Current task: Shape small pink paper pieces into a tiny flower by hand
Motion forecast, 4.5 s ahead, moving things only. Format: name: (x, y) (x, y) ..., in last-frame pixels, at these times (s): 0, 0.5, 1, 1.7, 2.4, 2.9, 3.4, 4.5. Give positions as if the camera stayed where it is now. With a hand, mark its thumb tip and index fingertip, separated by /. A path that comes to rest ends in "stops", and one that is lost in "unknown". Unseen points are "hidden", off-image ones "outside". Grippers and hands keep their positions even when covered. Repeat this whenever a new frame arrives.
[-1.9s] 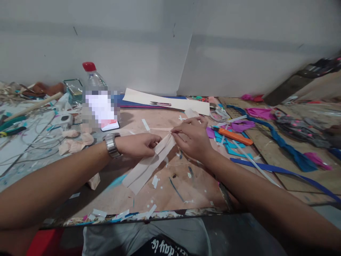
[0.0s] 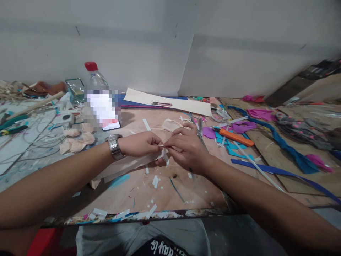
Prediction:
left hand: (166, 152)/(163, 159) (167, 148)/(158, 154) (166, 146)/(158, 153) (164, 147)/(161, 151) (165, 146)/(161, 149) (166, 148)/(160, 153) (168, 149)/(164, 159) (165, 147)/(159, 153)

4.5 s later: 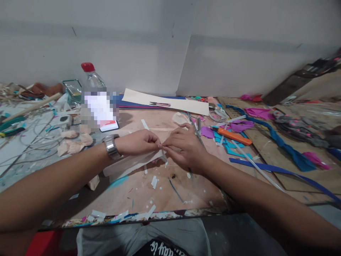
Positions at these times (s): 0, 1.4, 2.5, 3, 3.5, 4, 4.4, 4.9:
pale pink crepe paper strip: (160, 148) (164, 149) (161, 149) (161, 149) (162, 148) (165, 142) (165, 144) (165, 147)

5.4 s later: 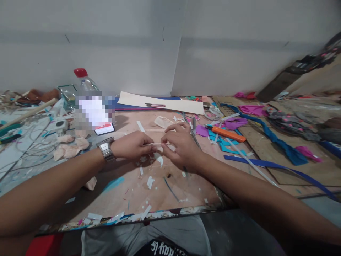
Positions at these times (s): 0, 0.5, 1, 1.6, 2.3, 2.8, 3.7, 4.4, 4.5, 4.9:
left hand: (161, 148)/(151, 156) (162, 152)/(155, 160) (161, 150)/(158, 160) (163, 147)/(156, 157) (164, 144)/(162, 158) (160, 147)/(156, 157) (158, 146)/(155, 151) (159, 146)/(157, 152) (160, 147)/(155, 155) (161, 149)/(154, 157)

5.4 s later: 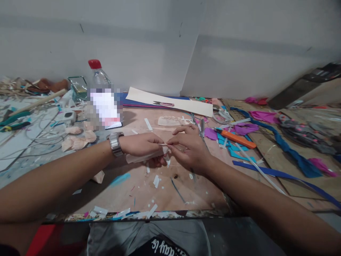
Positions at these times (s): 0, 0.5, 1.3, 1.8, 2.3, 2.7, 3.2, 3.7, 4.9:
pale pink crepe paper strip: (165, 148) (164, 148) (168, 144) (168, 141) (168, 144) (167, 145) (163, 146) (163, 147) (169, 143)
left hand: (173, 149)/(167, 161) (165, 155)/(168, 161) (168, 145)/(162, 149) (167, 144)/(162, 146) (170, 144)/(163, 147) (168, 144)/(160, 150) (168, 148)/(162, 155) (162, 148)/(165, 155) (168, 144)/(162, 148)

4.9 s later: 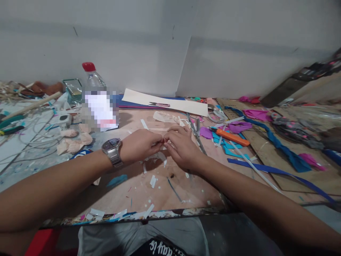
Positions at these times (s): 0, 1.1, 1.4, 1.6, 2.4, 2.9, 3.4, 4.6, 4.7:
left hand: (163, 144)/(158, 148) (165, 146)/(161, 151) (165, 147)/(161, 151) (163, 145)/(160, 151) (164, 146)/(156, 155) (167, 150)/(161, 159) (166, 146)/(158, 155) (163, 142)/(158, 147) (163, 143)/(159, 147)

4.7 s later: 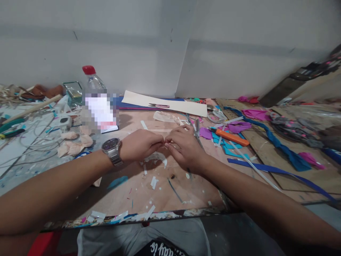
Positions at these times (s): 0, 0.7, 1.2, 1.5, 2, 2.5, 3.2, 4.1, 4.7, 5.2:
left hand: (163, 144)/(159, 148) (165, 148)/(160, 152) (166, 148)/(161, 152) (165, 147)/(161, 151) (166, 146)/(159, 152) (167, 149)/(158, 157) (166, 147)/(160, 154) (162, 145)/(158, 149) stops

